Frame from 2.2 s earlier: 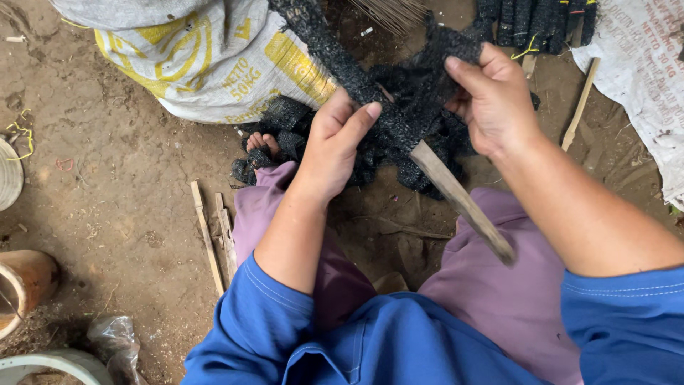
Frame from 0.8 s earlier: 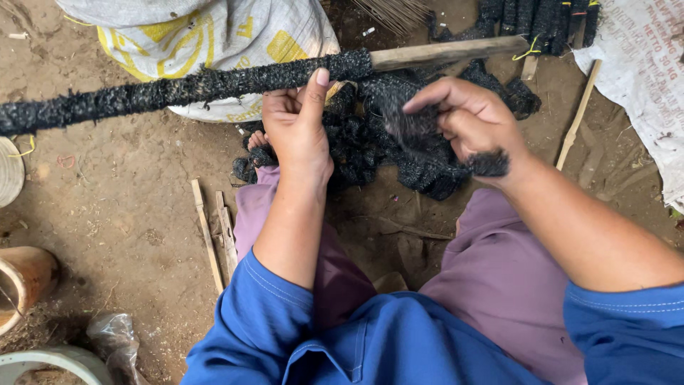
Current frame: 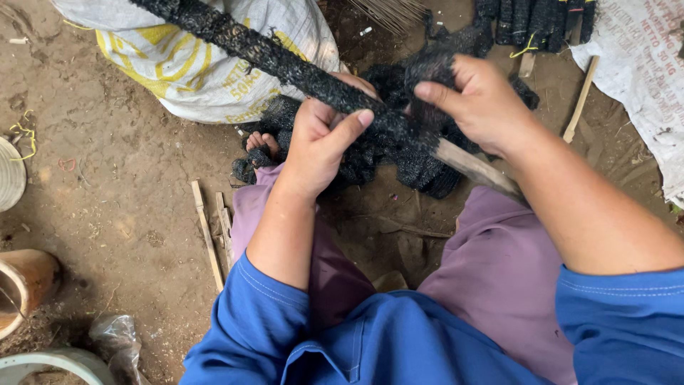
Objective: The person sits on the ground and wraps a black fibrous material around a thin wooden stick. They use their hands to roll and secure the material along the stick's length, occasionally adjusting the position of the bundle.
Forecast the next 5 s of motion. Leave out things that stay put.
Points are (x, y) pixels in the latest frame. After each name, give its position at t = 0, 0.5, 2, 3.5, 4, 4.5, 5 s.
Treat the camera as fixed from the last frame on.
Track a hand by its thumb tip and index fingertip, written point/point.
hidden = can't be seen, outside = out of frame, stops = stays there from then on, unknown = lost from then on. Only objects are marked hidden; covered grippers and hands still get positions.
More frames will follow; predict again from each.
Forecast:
wooden stick wrapped in black netting: (315, 83) (354, 65) (346, 90) (345, 81) (350, 79) (351, 82) (339, 84)
black netting strip: (430, 83) (427, 83) (414, 110) (416, 88) (401, 96) (405, 118) (398, 122)
left hand: (370, 119)/(371, 106) (393, 119)/(382, 95) (369, 124)/(388, 106) (375, 109)/(362, 101) (378, 108)/(366, 99) (355, 88)/(356, 86) (358, 88)/(342, 103)
right hand: (419, 91)/(417, 90) (409, 93)/(412, 77) (403, 122)/(384, 119) (408, 104)/(399, 97) (407, 106)/(409, 95) (397, 122)/(403, 108) (401, 117)/(390, 110)

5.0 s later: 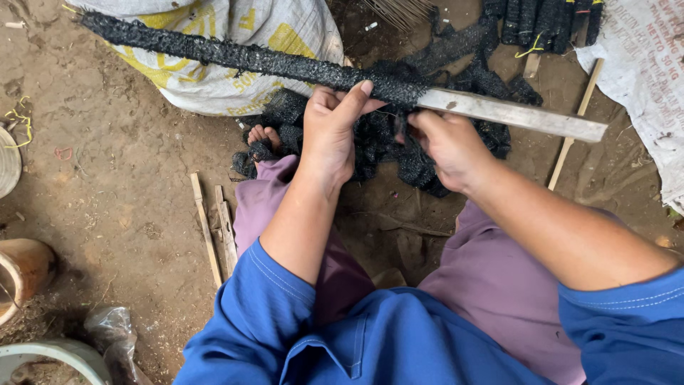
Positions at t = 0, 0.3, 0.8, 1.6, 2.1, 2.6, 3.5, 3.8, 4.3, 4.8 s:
wooden stick wrapped in black netting: (347, 79) (316, 78) (287, 79) (373, 92) (302, 89) (294, 88) (324, 73) (312, 75) (302, 74) (329, 76)
black netting strip: (404, 120) (398, 112) (401, 113) (383, 111) (371, 115) (434, 67) (432, 76) (444, 109) (439, 125) (427, 85)
left hand: (366, 84)/(348, 99) (353, 80)/(344, 84) (354, 81)/(336, 78) (342, 95)/(344, 94) (330, 82)/(320, 89) (372, 97)/(362, 92) (399, 108)/(382, 102) (385, 99)/(368, 82) (380, 96)/(363, 83) (389, 106)/(381, 89)
right hand: (408, 115)/(397, 107) (400, 116)/(396, 121) (404, 117)/(403, 105) (390, 119)/(386, 112) (383, 133)/(378, 127) (427, 75)/(437, 68) (417, 93)/(424, 83) (443, 114)/(441, 105) (445, 118)/(441, 111) (417, 101)/(409, 96)

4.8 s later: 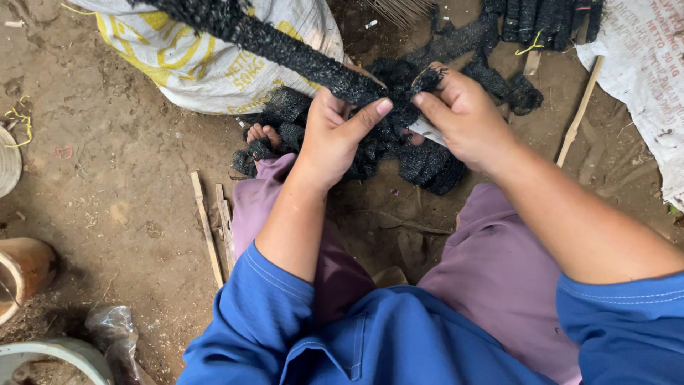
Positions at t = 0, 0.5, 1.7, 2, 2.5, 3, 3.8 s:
wooden stick wrapped in black netting: (326, 73) (333, 72) (327, 76) (333, 79) (330, 77) (310, 76) (332, 75)
black netting strip: (425, 81) (419, 84) (407, 90) (410, 100) (401, 101) hidden hidden
left hand: (387, 103)/(379, 86) (395, 104)/(379, 97) (395, 108)/(386, 92) (399, 115)/(394, 96) (406, 116)/(398, 101) (389, 102)/(370, 87) (402, 101)/(382, 82)
right hand: (415, 97)/(407, 93) (406, 97)/(418, 92) (402, 92)/(417, 95) (404, 84)/(415, 93) (399, 87)/(415, 89) (414, 86)/(424, 79) (400, 113)/(400, 84)

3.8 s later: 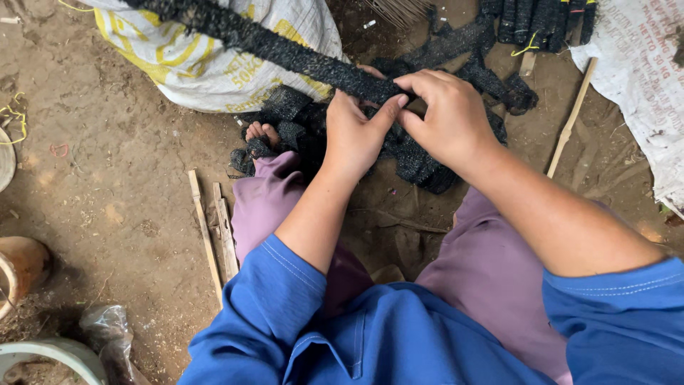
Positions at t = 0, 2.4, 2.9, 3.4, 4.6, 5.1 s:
wooden stick wrapped in black netting: (331, 73) hidden (360, 72) (337, 74) (370, 75) (384, 66)
long loose black netting strip: hidden hidden hidden (450, 96) (592, 117) (492, 105)
right hand: (399, 111)/(399, 82) (446, 83)/(444, 84) (383, 158)/(383, 144) (419, 116)/(418, 113) (651, 45)/(642, 54) (499, 101)/(507, 74)

